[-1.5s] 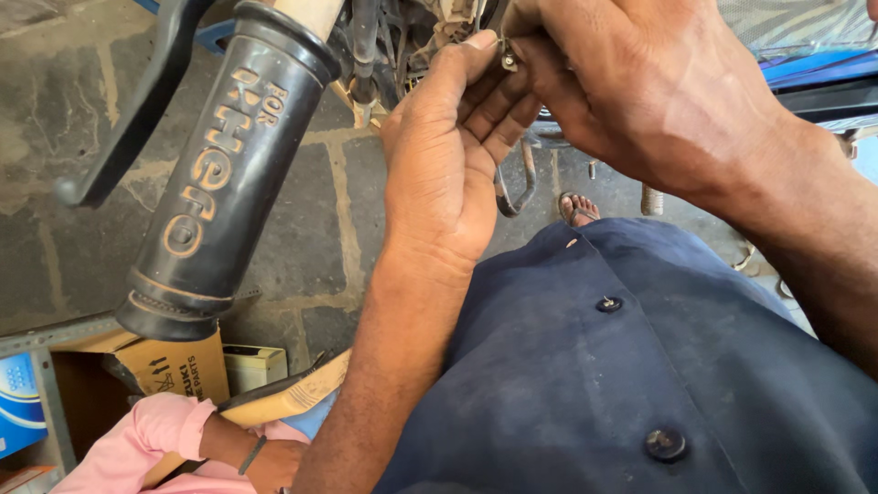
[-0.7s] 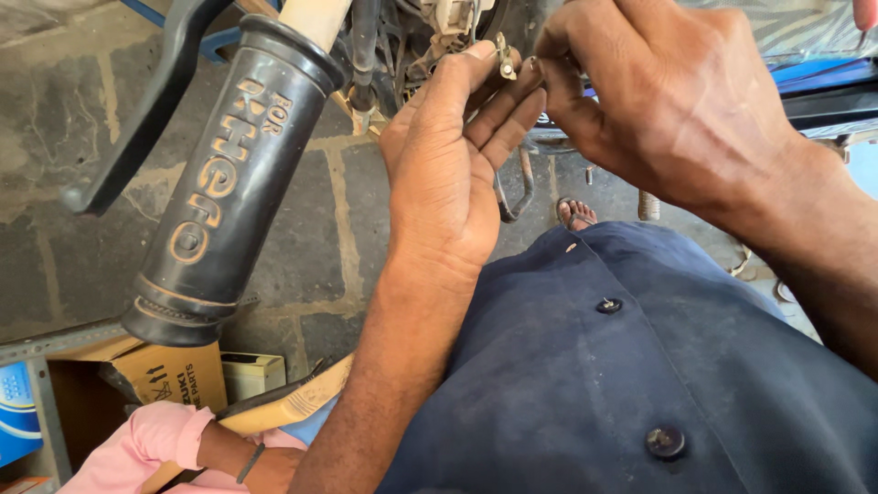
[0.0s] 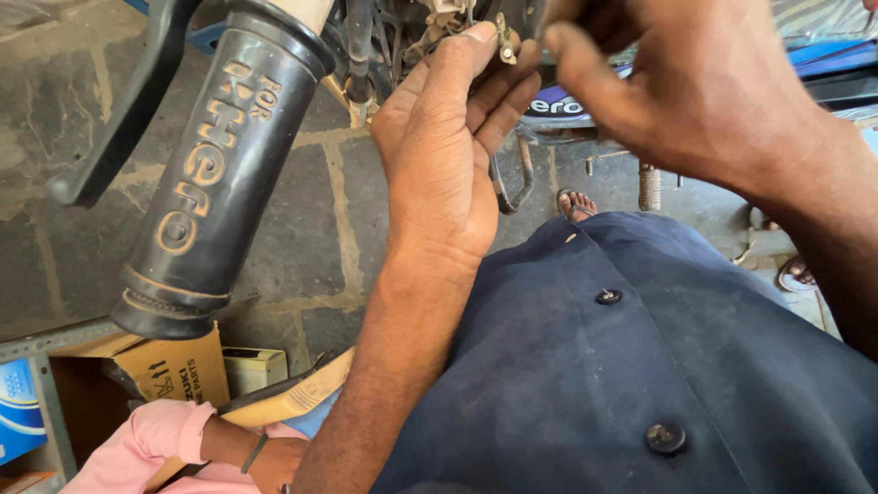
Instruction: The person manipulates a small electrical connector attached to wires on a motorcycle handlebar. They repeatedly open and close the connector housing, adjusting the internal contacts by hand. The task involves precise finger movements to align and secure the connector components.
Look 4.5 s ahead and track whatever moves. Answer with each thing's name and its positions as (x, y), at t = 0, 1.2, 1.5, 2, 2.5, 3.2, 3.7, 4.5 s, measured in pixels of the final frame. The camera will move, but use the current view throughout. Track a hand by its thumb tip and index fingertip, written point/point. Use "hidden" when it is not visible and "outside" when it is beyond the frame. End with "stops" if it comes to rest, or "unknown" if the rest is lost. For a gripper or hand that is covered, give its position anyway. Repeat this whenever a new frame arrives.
small brass contact connector with wires: (505, 40) (491, 64) (492, 59) (484, 71) (475, 85) (473, 85) (491, 60) (494, 49)
left hand: (471, 41)/(493, 41) (460, 70)/(480, 67) (462, 60)/(482, 67) (455, 66)/(474, 79) (449, 78)/(468, 91) (446, 89)/(463, 83) (457, 67)/(484, 66) (463, 58)/(486, 54)
right hand: (571, 54)/(575, 42) (517, 65)/(517, 65) (512, 56)/(527, 51) (505, 65)/(527, 58) (500, 79)/(516, 77) (521, 79)/(514, 69) (525, 55)/(527, 48) (539, 47)/(541, 37)

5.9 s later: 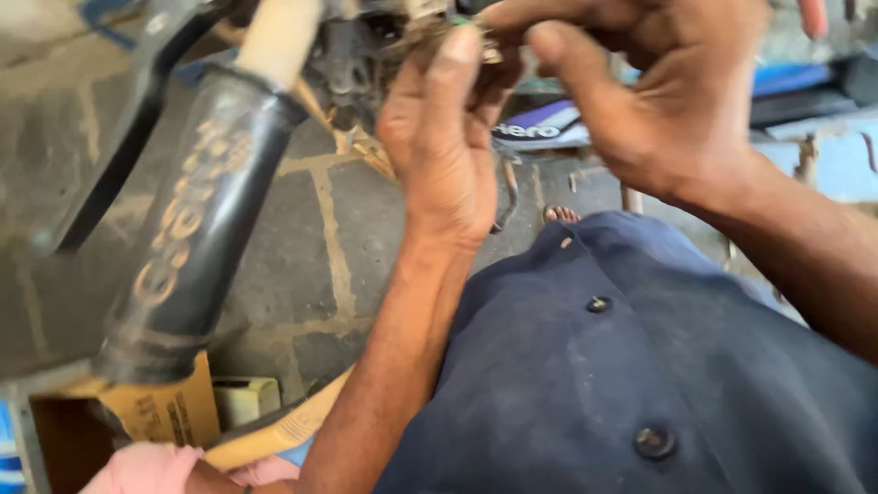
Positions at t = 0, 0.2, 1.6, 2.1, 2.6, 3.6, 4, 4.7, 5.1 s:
left hand: (451, 49)/(467, 47) (451, 34)/(466, 31) (447, 50)/(466, 51) (457, 50)/(470, 49) (450, 67)/(466, 66) (460, 77)/(460, 72) (461, 69)/(464, 67) (446, 73)/(460, 85) (444, 83)/(454, 94)
right hand: (551, 35)/(528, 27) (555, 14)/(545, 26) unknown

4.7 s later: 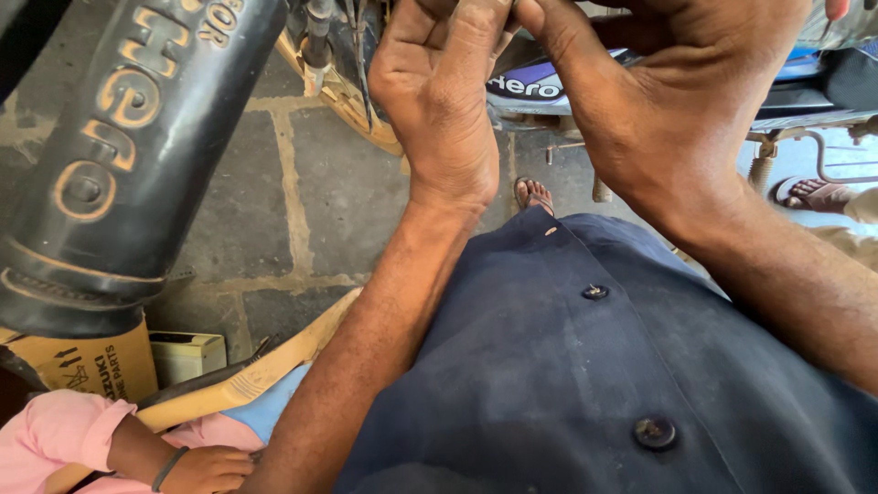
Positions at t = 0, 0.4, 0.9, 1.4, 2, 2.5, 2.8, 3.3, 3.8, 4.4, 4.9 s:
left hand: outside/(494, 16) (475, 11)/(483, 28) (471, 36)/(460, 16) (475, 32)/(481, 20) (486, 31)/(497, 12) (474, 27)/(497, 11) (488, 31)/(499, 14) (474, 24)/(491, 12) (484, 22)/(494, 7) (488, 17)/(502, 8) (492, 19)/(508, 20)
right hand: (554, 25)/(556, 19) (549, 29)/(547, 48) (537, 30)/(536, 51) (540, 46)/(533, 48) (553, 53)/(555, 20) unknown

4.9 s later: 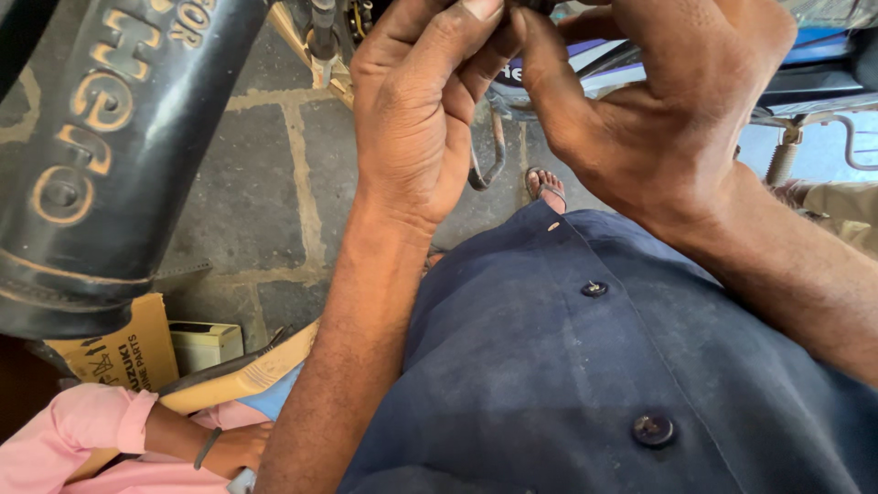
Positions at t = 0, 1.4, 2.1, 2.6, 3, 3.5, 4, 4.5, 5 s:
small brass contact connector with wires: hidden hidden hidden hidden (492, 0) outside outside outside outside
left hand: (467, 11)/(484, 11) (467, 9)/(480, 6) (454, 5)/(468, 17) (457, 1)/(472, 11) outside outside outside outside outside

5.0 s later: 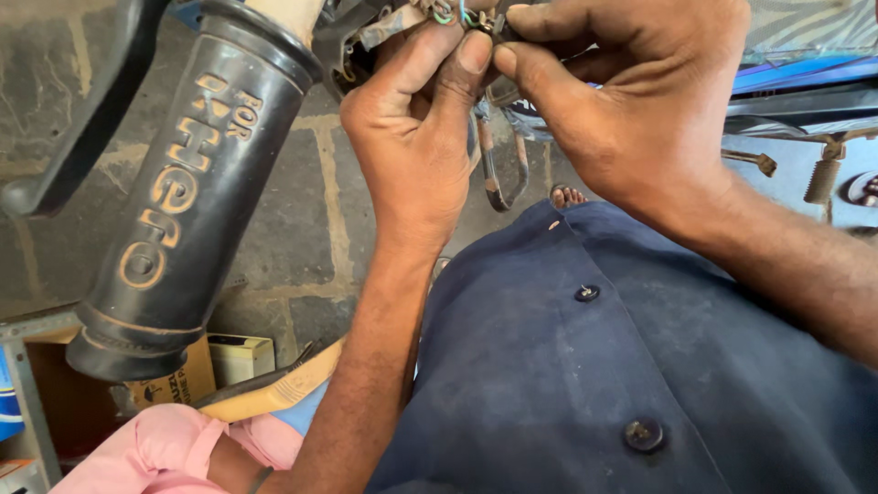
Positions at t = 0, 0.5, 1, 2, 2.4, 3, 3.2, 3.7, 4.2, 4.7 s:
small brass contact connector with wires: (486, 21) (483, 31) (490, 32) (503, 36) hidden hidden hidden (488, 36) hidden hidden
small black connector housing: (499, 25) (493, 33) (501, 37) (514, 42) (508, 46) (504, 46) (503, 46) (499, 45) (521, 46) (542, 46)
left hand: (481, 41)/(483, 38) (470, 53)/(482, 40) (469, 46)/(493, 33) (484, 47)/(503, 38) (483, 49)/(507, 56) (485, 50)/(497, 38) stops
right hand: (524, 50)/(530, 32) (529, 58)/(527, 44) (535, 60)/(532, 53) (544, 61)/(536, 63) (536, 64)/(529, 61) (535, 61)/(529, 57) (531, 65)/(524, 66) (533, 66)/(517, 59) (544, 65)/(538, 55) (558, 67)/(546, 90)

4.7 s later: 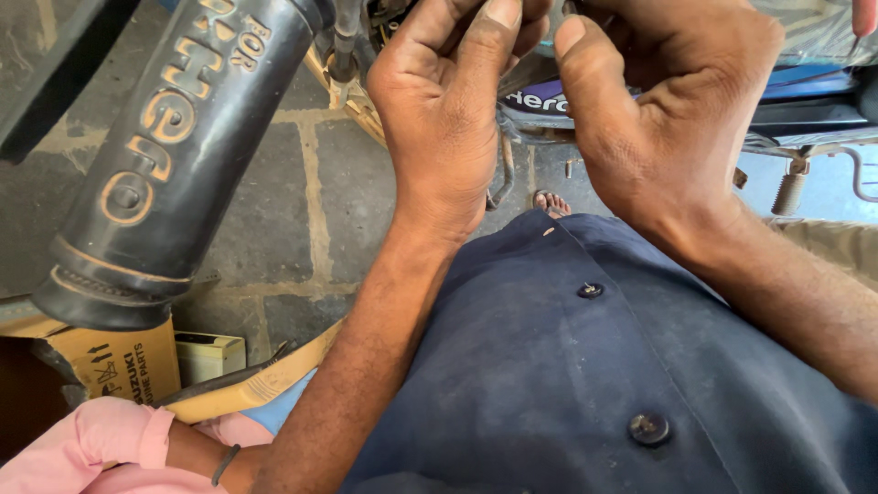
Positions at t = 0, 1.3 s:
small black connector housing: (569, 7) outside
right hand: (584, 30)/(570, 56) (561, 24)/(579, 41)

